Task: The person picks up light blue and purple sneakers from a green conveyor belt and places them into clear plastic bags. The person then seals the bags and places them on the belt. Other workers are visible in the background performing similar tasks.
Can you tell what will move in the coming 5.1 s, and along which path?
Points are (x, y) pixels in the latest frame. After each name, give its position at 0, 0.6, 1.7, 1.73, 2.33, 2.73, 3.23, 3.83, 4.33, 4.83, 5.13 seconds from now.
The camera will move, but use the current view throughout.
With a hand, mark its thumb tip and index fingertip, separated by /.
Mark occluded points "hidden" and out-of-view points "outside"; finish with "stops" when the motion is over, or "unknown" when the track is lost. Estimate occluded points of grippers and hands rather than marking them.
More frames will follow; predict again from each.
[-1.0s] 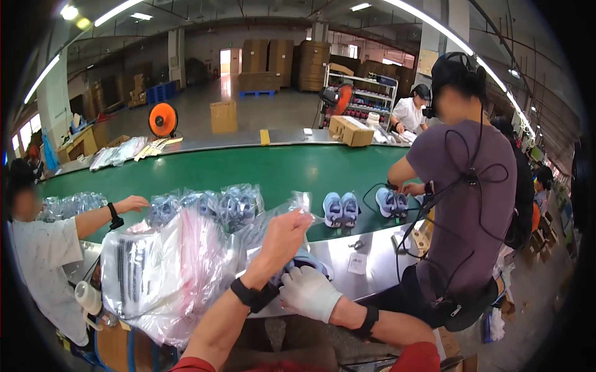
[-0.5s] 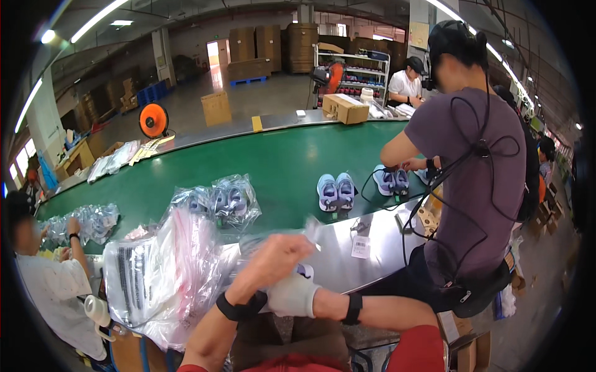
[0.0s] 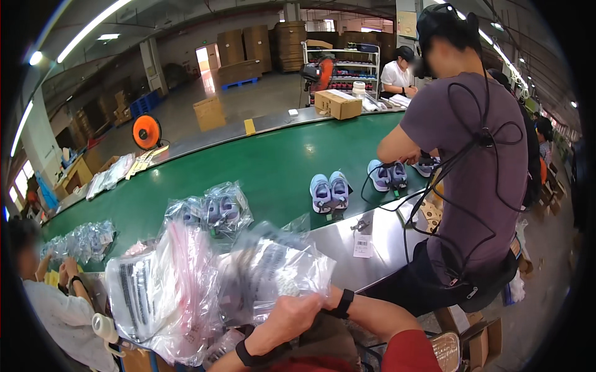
light blue and purple sneaker pair: (259, 274) (280, 232) (239, 187) stops
light blue and purple sneaker pair: (330, 192) (330, 192) (330, 192) (330, 192) (330, 192) (310, 187) (316, 186) (301, 252) (297, 255) (269, 178) (256, 193)
clear plastic bag: (275, 268) (279, 214) (243, 188) stops
clear plastic bag: hidden hidden (268, 261) (268, 265) (263, 248) (268, 222) (271, 236) (300, 234) (308, 251) (273, 180) (260, 190)
clear plastic bag: hidden hidden hidden hidden hidden hidden hidden hidden hidden (272, 230) (263, 244)
left hand: (309, 300)/(314, 298) (298, 242)/(294, 242) (240, 250)/(245, 252) (248, 249)/(254, 252) (258, 259)/(256, 266) (244, 245)/(250, 255) (245, 241)/(251, 248) (334, 223)/(327, 227) (337, 290)/(338, 290) (281, 250)/(279, 251) (258, 242)/(262, 242)
right hand: (276, 274)/(278, 266) (266, 262)/(264, 253) (321, 244)/(324, 237) (314, 250)/(316, 243) (269, 270)/(269, 264) (297, 205)/(308, 197) (341, 195)/(335, 198) (298, 293)/(302, 282) (303, 263)/(302, 254) (263, 208)/(268, 201) (283, 251)/(280, 249)

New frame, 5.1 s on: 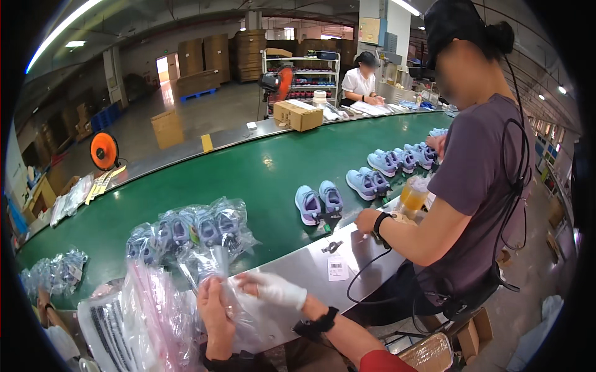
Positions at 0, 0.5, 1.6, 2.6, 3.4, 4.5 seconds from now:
light blue and purple sneaker pair: (319, 202) (319, 202) (311, 201) (291, 277) (278, 284) (235, 200)
clear plastic bag: (223, 284) (249, 294) (259, 277) (260, 306) (279, 279) (236, 207)
left hand: (217, 283)/(222, 283) (225, 290)/(228, 296) (233, 284)/(235, 292) (226, 268)/(231, 270) (318, 285)/(320, 281) (269, 279)/(269, 280)
right hand: (244, 289)/(241, 285) (280, 295)/(275, 279) (299, 223)/(310, 213) (332, 286)/(325, 263) (267, 310)/(264, 299) (229, 227)/(234, 215)

